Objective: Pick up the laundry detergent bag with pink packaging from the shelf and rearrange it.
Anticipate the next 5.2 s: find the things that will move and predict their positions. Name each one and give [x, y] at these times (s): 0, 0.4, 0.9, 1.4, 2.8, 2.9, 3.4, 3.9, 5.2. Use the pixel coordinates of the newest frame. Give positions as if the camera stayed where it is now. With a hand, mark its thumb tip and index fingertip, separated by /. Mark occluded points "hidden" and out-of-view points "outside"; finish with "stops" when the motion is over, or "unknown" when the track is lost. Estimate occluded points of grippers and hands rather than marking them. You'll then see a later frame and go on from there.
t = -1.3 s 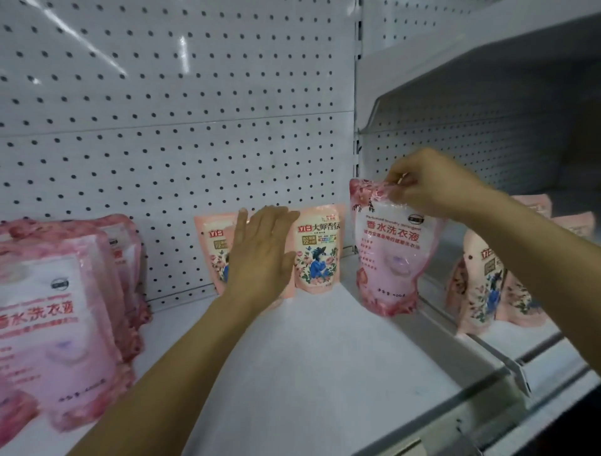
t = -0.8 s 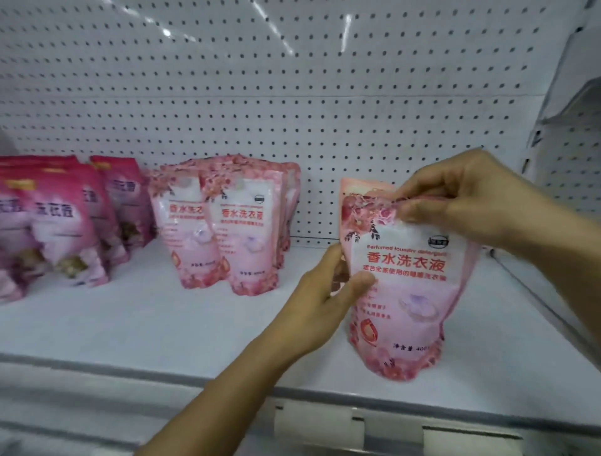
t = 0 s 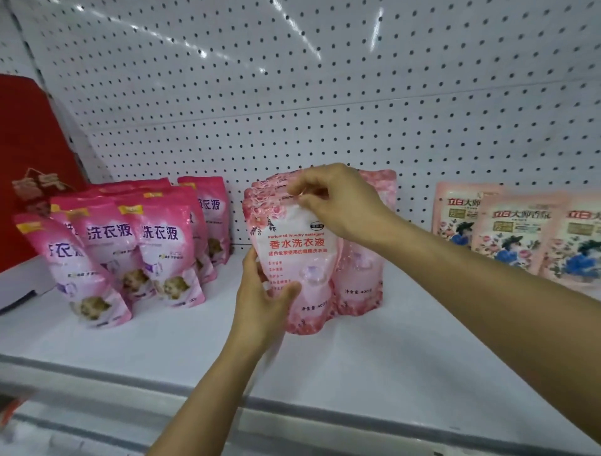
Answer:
small peach detergent pouch: [514, 237] [514, 237] [507, 243] [439, 245] [470, 231] [474, 230] [508, 236] [508, 236] hidden
small peach detergent pouch: [575, 246] [575, 246] [591, 239] [539, 226] [541, 223] [545, 222] [579, 225] [579, 225] hidden
small peach detergent pouch: outside outside outside outside outside outside outside outside [495, 240]
small peach detergent pouch: outside outside outside outside outside outside outside outside [548, 235]
left hand: [297, 282]/[269, 241] [384, 263]/[368, 217] [505, 229]/[491, 227] [432, 229]/[442, 231] [488, 266]/[454, 236] [492, 269]/[454, 235] outside outside [467, 254]/[481, 250]
right hand: [297, 196]/[285, 190] [447, 208]/[443, 187] [590, 224]/outside [543, 247]/[549, 234] [548, 257]/[554, 238] [557, 263]/[567, 238] outside outside [565, 247]/[563, 251]

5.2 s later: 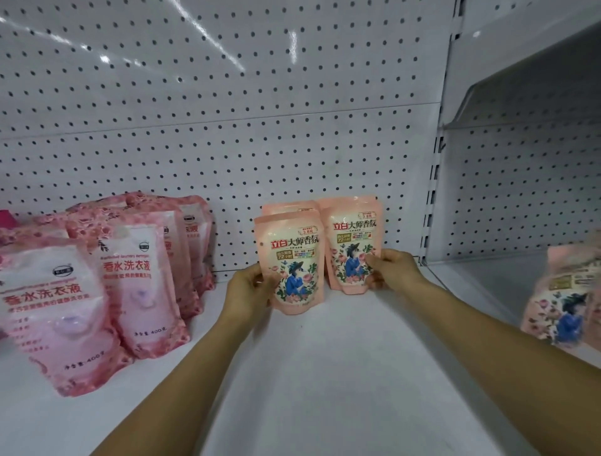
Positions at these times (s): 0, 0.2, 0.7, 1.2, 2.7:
small peach detergent pouch: [292, 261] [292, 262] [308, 269] [308, 269] hidden
small peach detergent pouch: [354, 248] [351, 250] [369, 254] [369, 254] hidden
small peach detergent pouch: [559, 306] [559, 306] [559, 306] [537, 306] [324, 279]
small peach detergent pouch: hidden outside outside outside [363, 253]
small peach detergent pouch: hidden hidden hidden [567, 303] [280, 254]
left hand: [274, 276]/[283, 271] [275, 274]/[280, 270] [463, 292]/[449, 265] [519, 304]/[523, 306] [318, 315]/[308, 291]
right hand: [365, 259]/[366, 262] [366, 272]/[367, 266] [591, 276]/[581, 248] outside [336, 297]/[342, 288]

